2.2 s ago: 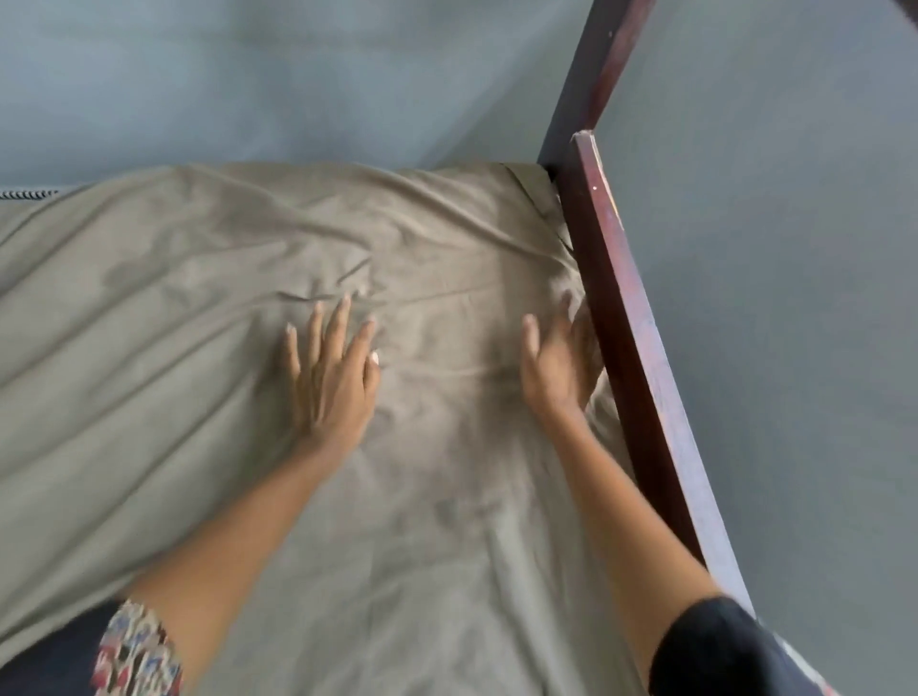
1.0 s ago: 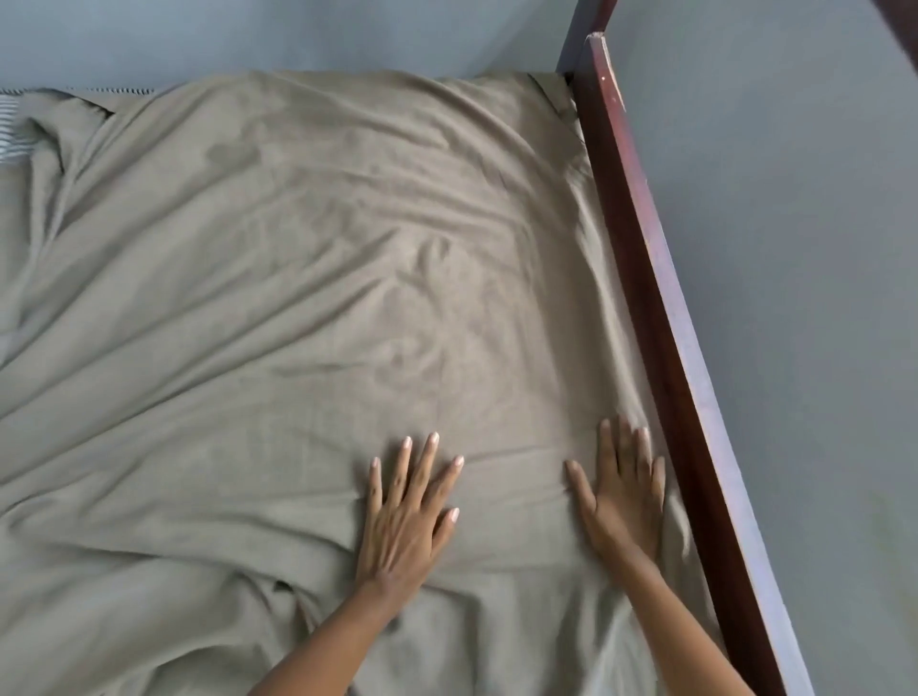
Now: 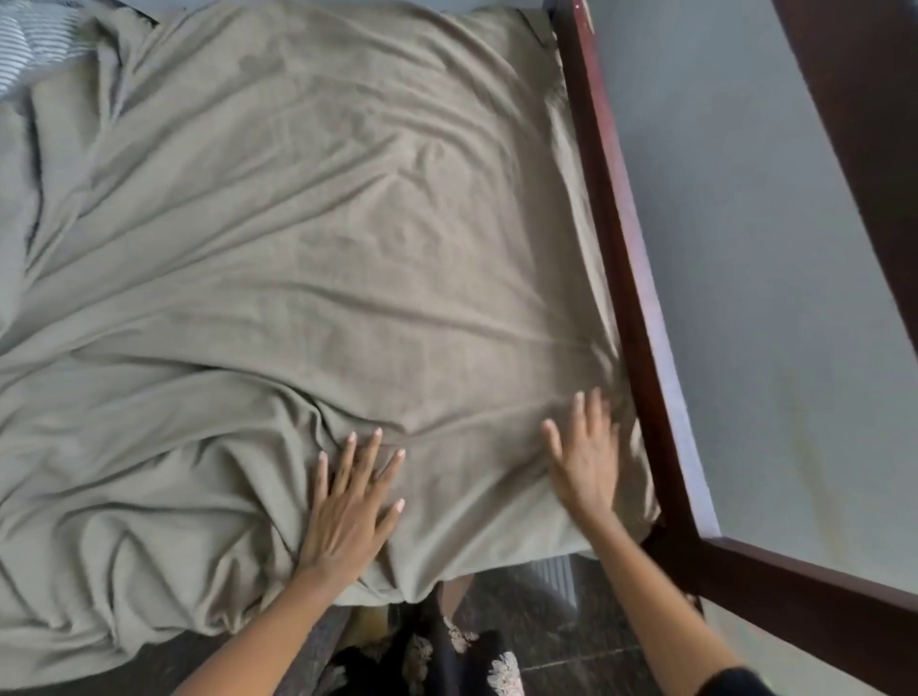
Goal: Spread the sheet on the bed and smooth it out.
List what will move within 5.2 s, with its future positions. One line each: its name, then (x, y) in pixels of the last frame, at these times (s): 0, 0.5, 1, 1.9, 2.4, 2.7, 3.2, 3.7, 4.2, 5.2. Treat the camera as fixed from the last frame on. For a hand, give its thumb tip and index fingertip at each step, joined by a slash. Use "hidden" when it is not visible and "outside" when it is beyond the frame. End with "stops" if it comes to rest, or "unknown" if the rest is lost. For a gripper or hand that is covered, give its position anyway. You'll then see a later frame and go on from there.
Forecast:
grey-beige bed sheet: (316, 316) (319, 319) (221, 347) (121, 401) (86, 387) (53, 384) outside outside outside outside
left hand: (398, 504)/(395, 447) (418, 546)/(426, 493) (279, 647)/(273, 607) outside outside outside outside outside outside outside
right hand: (547, 420)/(576, 402) (572, 489)/(615, 464) (410, 575)/(421, 506) (276, 636)/(279, 635) (136, 628)/(137, 624) (36, 617)/(49, 615) outside outside outside outside

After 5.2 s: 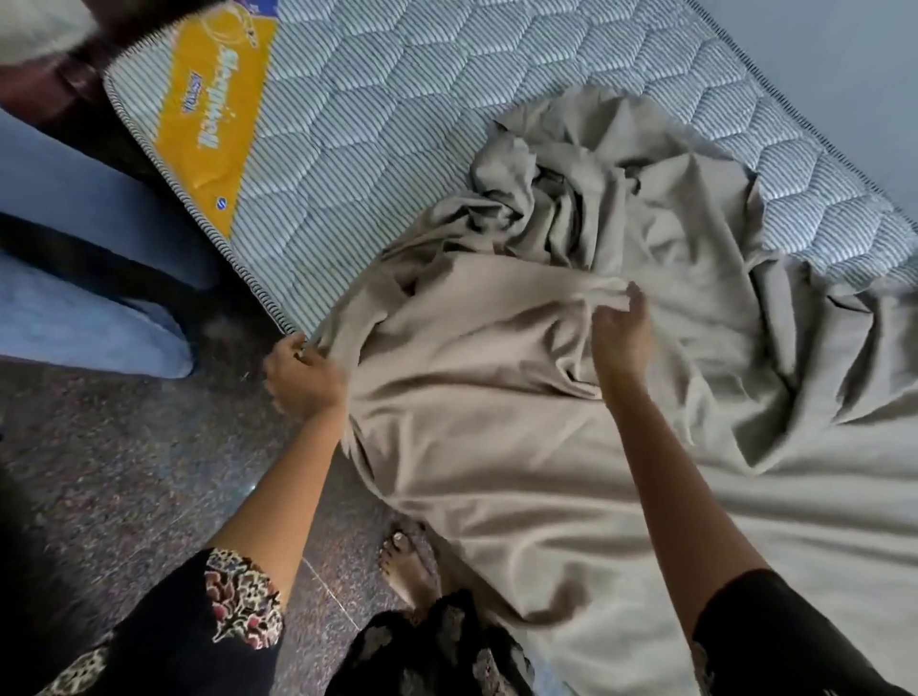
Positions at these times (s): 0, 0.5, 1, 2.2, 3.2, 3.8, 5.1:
grey-beige bed sheet: (631, 416) (622, 356) (594, 309) (562, 237) (542, 196) (489, 212) (566, 339)
left hand: (299, 353)/(293, 337) (445, 254)/(418, 258) (367, 183)/(353, 170) (474, 78)/(443, 43) (372, 40)/(384, 62) (162, 26)/(148, 25) (423, 293)/(429, 254)
right hand: (603, 310)/(626, 284) (509, 272)/(534, 256) (566, 155)/(567, 148) (523, 164)/(541, 155) (343, 184)/(377, 201) (301, 184)/(322, 199) (571, 429)/(598, 443)

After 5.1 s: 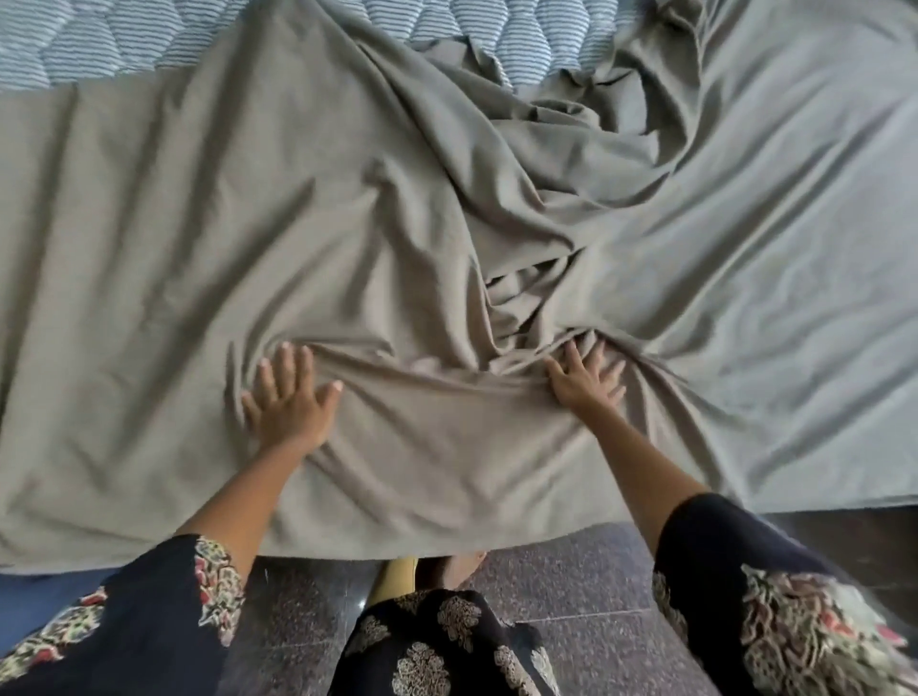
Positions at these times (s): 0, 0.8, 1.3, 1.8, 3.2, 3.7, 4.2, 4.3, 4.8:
grey-beige bed sheet: (473, 301) (607, 302) (706, 319) (682, 290) (557, 248) (552, 235) (475, 276) (464, 278) (340, 257)
left hand: (336, 385)/(303, 350) (505, 442)/(488, 386) (677, 444)/(684, 405) (608, 371)/(613, 330) (389, 155)/(387, 161) (322, 202)/(306, 173) (229, 194)/(223, 198) (179, 171)/(171, 177) (136, 166)/(132, 170)
right hand: (543, 358)/(567, 344) (604, 573)/(614, 543) (602, 501)/(618, 508) (609, 473)/(629, 440) (622, 153)/(619, 148) (614, 201)/(609, 181) (484, 252)/(471, 254) (465, 244)/(455, 245) (335, 204)/(357, 180)

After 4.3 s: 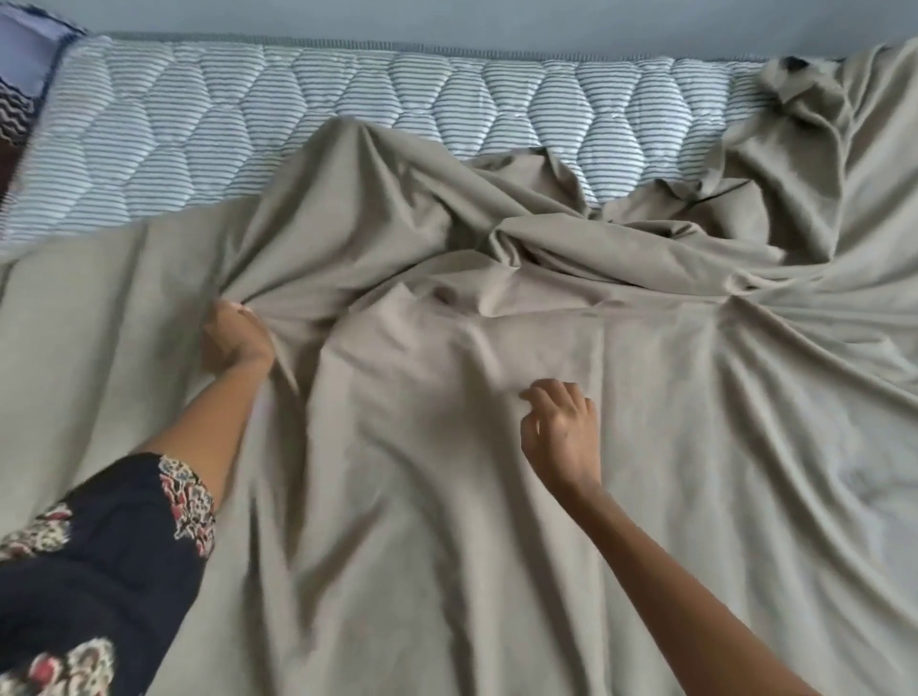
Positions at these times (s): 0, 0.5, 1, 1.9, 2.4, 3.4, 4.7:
grey-beige bed sheet: (531, 416) (390, 409) (312, 388) (250, 400) (214, 420) (148, 484) (121, 529)
left hand: (232, 313)/(226, 314) (193, 304)/(189, 306) (83, 293)/(97, 300) outside outside outside outside
right hand: (537, 417)/(524, 406) (390, 347)/(416, 315) (354, 252)/(366, 237) (132, 506)/(157, 437) (80, 555)/(99, 499) outside/(28, 670) outside

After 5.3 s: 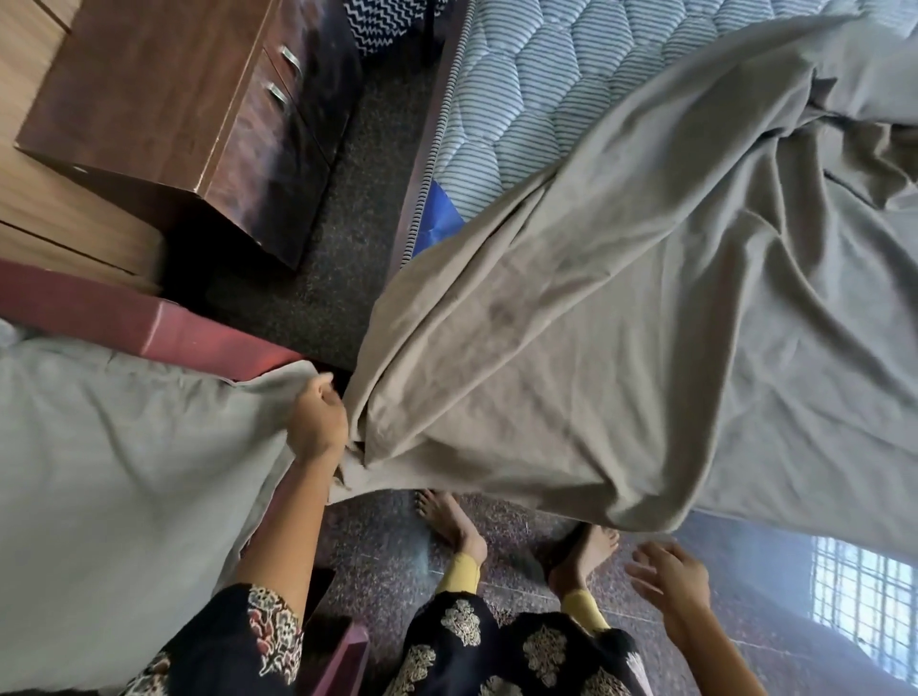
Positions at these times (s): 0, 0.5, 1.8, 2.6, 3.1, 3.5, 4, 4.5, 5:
grey-beige bed sheet: (674, 309) (706, 296) (696, 309) (721, 319) (704, 313) (684, 306) (651, 327) stops
left hand: (326, 385)/(330, 374) (360, 355)/(355, 357) (318, 441)/(312, 450) (330, 433)/(322, 442) (347, 436)/(350, 443) (340, 380)/(344, 405) (319, 396)/(317, 391) (307, 391)/(299, 394) (352, 316)/(352, 311)
right hand: (643, 547)/(638, 548) (713, 515)/(701, 511) (626, 481)/(607, 495) (723, 528)/(706, 518) (742, 523)/(726, 524) (596, 432)/(591, 423) (473, 383)/(468, 368) (455, 340)/(456, 313) (439, 334)/(450, 300)

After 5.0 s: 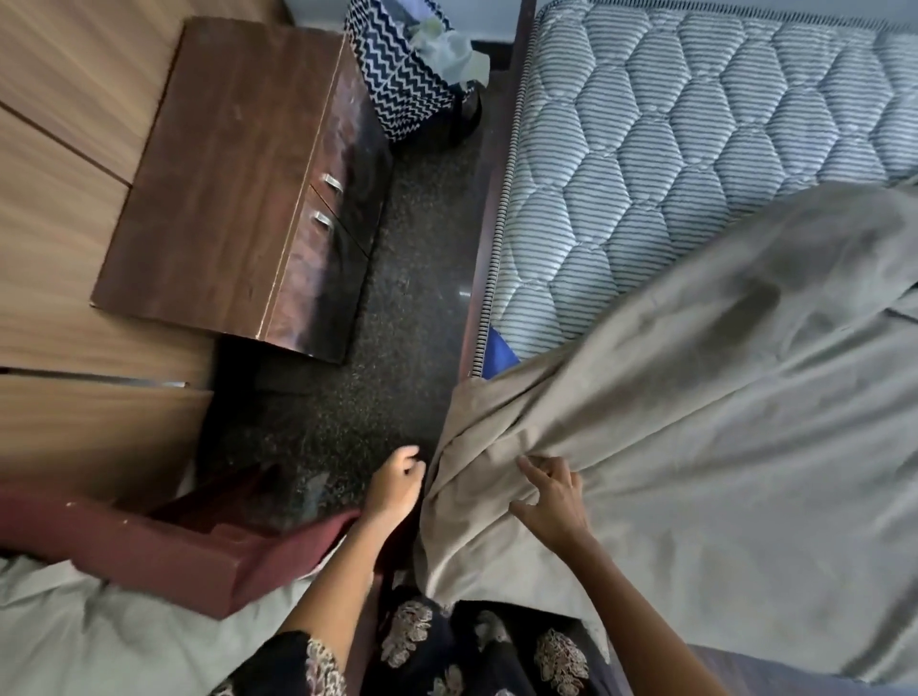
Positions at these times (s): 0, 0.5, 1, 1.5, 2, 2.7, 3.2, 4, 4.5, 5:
grey-beige bed sheet: (717, 445) (713, 445) (767, 425) (787, 422) (739, 448) (711, 421) (729, 412) (707, 408) (690, 406) (699, 405)
left hand: (420, 467)/(416, 455) (465, 454)/(447, 425) (508, 410)/(499, 368) (461, 335)/(467, 310) (453, 282)/(431, 295) (538, 280)/(539, 233) (572, 229)/(587, 255) (559, 193)/(561, 208) (517, 110)/(526, 104) (580, 143)/(574, 152)
right hand: (513, 498)/(518, 451) (499, 499)/(520, 451) (512, 484)/(519, 449) (538, 482)/(549, 465) (527, 467)/(560, 449) (533, 469)/(563, 446) (539, 469)/(600, 519) (508, 320)/(547, 395) (506, 321)/(548, 396) (512, 294)/(560, 330)

